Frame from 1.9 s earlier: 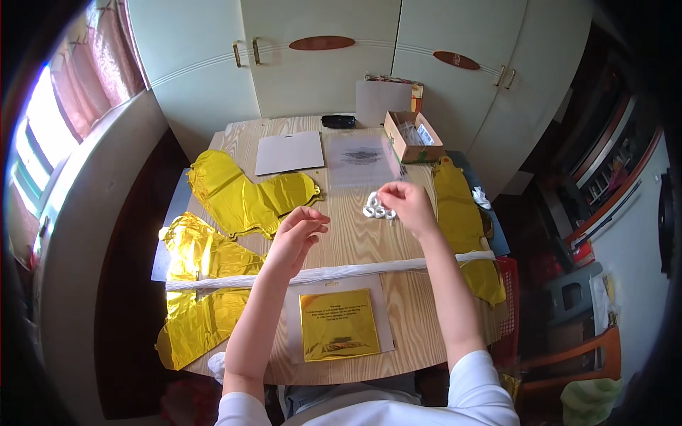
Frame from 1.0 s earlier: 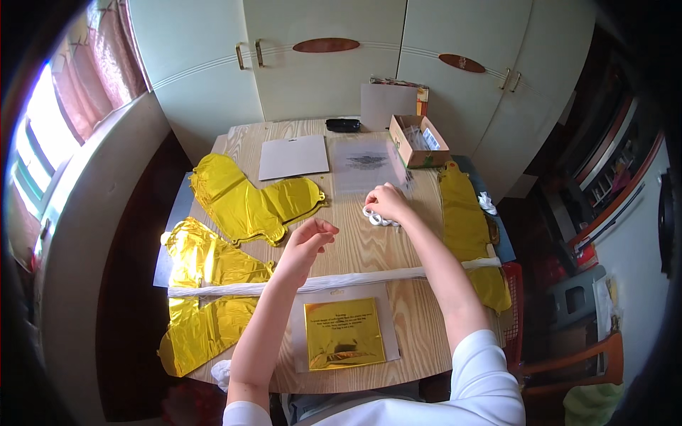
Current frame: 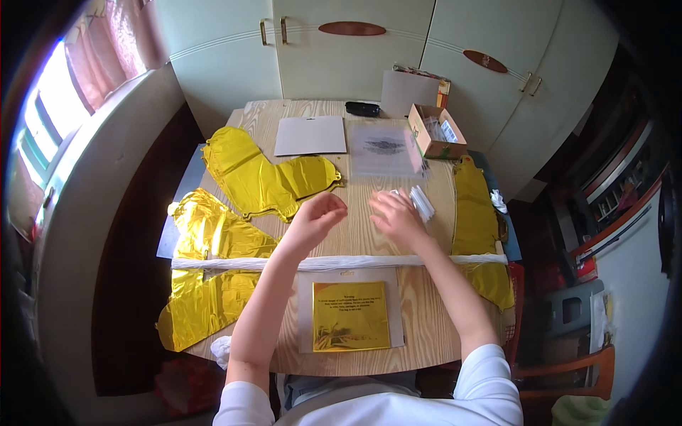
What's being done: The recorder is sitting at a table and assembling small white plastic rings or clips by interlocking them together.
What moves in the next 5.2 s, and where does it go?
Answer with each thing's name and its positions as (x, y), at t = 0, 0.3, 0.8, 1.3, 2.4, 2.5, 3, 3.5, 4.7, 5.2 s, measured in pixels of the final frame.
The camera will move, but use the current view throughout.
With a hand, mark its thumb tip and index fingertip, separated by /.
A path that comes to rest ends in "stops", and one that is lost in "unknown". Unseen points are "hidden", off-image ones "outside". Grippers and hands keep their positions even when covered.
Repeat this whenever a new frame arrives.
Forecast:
white ribbon coil: hidden hidden (329, 262) (341, 254) (374, 221) (362, 220) (361, 230) (364, 211) (364, 214) (358, 234)
left hand: (342, 212)/(345, 211) (325, 257)/(324, 254) (322, 265)/(321, 262) (334, 257)/(330, 254) (350, 232)/(356, 233) (351, 218)/(356, 223) (352, 223)/(356, 227) (353, 224)/(364, 227) (356, 220)/(363, 223) (349, 234)/(362, 241)
right hand: (372, 217)/(372, 202) (340, 270)/(340, 266) (336, 270)/(337, 267) (346, 253)/(348, 244) (392, 216)/(382, 226) (385, 216)/(376, 222) (369, 242)/(365, 243) (366, 241)/(364, 240) (365, 240)/(364, 239) (371, 232)/(366, 233)

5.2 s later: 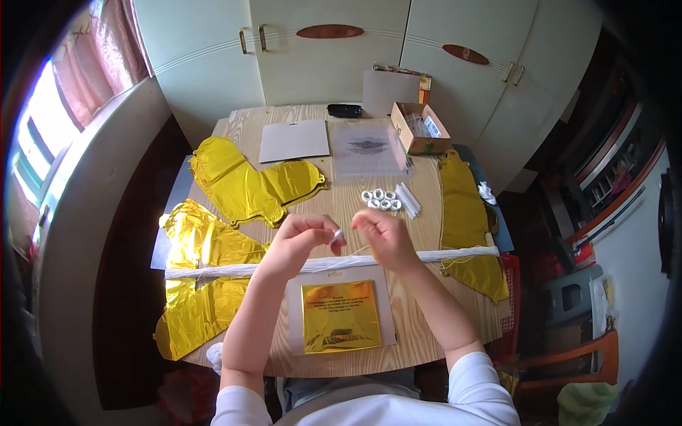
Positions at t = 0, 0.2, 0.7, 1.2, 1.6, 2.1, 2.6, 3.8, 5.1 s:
white ribbon coil: (338, 234) (340, 233) (342, 215) (352, 235) (346, 221) (353, 233) (342, 211) (368, 195) (363, 202)
left hand: (327, 235)/(341, 241) (334, 230)/(343, 232) (334, 225)/(344, 228) (343, 239)/(351, 237) (340, 229)/(348, 224) (351, 240)/(359, 238) (340, 221)/(349, 208) (362, 199)/(359, 195) (352, 196)/(357, 193)
right hand: (351, 232)/(347, 233) (348, 242)/(345, 243) (345, 241)/(342, 244) (363, 218)/(361, 218) (351, 235)/(355, 233) (358, 225)/(356, 223) (348, 229)/(350, 223) (392, 190)/(389, 182) (373, 209)/(369, 188)

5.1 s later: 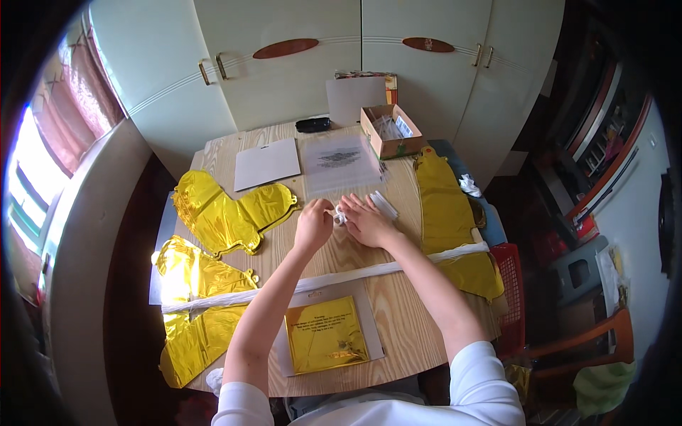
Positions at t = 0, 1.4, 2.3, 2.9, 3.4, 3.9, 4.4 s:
left hand: (325, 212)/(330, 209) (363, 213)/(366, 204) (361, 213)/(363, 203) (362, 213)/(365, 204) (353, 203)/(355, 193) (296, 279)/(296, 275) (305, 293)/(303, 287)
right hand: (349, 222)/(343, 201) (375, 221)/(375, 217) (372, 221)/(373, 220) (375, 217)/(372, 212) (378, 214)/(376, 210) (326, 285)/(324, 282) (323, 286)/(323, 284)

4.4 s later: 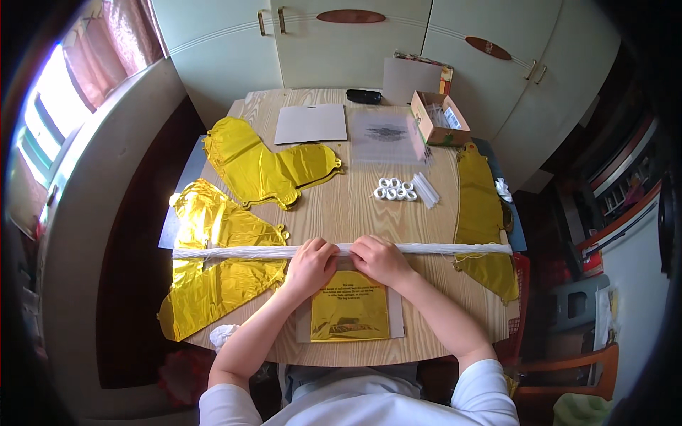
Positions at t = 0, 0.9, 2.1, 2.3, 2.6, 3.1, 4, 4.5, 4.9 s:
white ribbon coil: hidden hidden (353, 240) (368, 208) (364, 198) (370, 216) (363, 220) (361, 194) (363, 224)
left hand: (335, 258)/(334, 252) (340, 254)/(336, 251) (348, 249)/(348, 245) (373, 218)/(375, 214) (347, 188)/(354, 191) (358, 227)/(365, 229) (350, 210)/(355, 218) (355, 200)/(359, 202) (354, 219)/(362, 226)
right hand: (355, 254)/(356, 252) (357, 249)/(359, 248) (359, 241)/(356, 235) (379, 212)/(370, 196) (375, 209)/(363, 213) (383, 210)/(382, 214) (369, 225)/(371, 231) (365, 233)/(362, 235) (380, 217)/(379, 221)

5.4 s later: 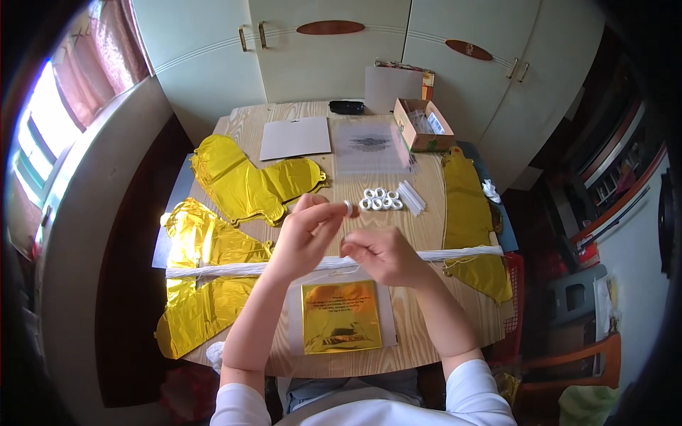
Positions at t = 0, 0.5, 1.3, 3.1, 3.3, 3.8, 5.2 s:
white ribbon coil: (347, 208) (338, 222) (351, 239) (353, 222) (352, 219) (356, 220) (352, 203)
left hand: (336, 218)/(341, 218) (332, 224)/(345, 225) (339, 237)/(355, 237) (350, 228)/(359, 230) (348, 224)/(357, 227) (345, 217)/(342, 205) (347, 206)/(346, 198)
right hand: (348, 248)/(350, 251) (346, 230)/(349, 235) (365, 216)/(363, 216) (361, 221)/(359, 213) (363, 226)/(356, 220) (366, 214)/(361, 212) (380, 200)/(378, 182)

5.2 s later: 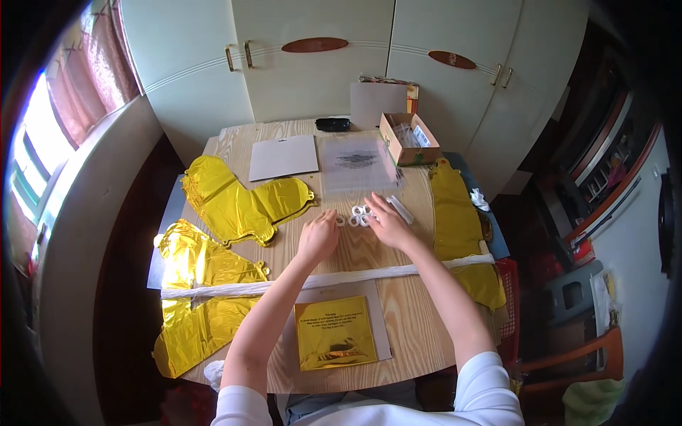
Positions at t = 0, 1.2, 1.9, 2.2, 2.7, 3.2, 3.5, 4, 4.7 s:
left hand: (336, 224)/(335, 215) (343, 236)/(342, 218) (345, 229)/(345, 220) (343, 228)/(342, 227) (344, 228)/(341, 225) (344, 223)/(343, 223) (347, 226)/(343, 227) (345, 222)/(341, 222) (322, 241)/(318, 231)
right hand: (369, 216)/(367, 199) (353, 229)/(357, 207) (356, 228)/(356, 208) (362, 228)/(356, 212) (356, 227)/(353, 212) (355, 226)/(355, 211) (356, 227)/(357, 212) (358, 222)/(358, 210) (368, 210)/(355, 203)

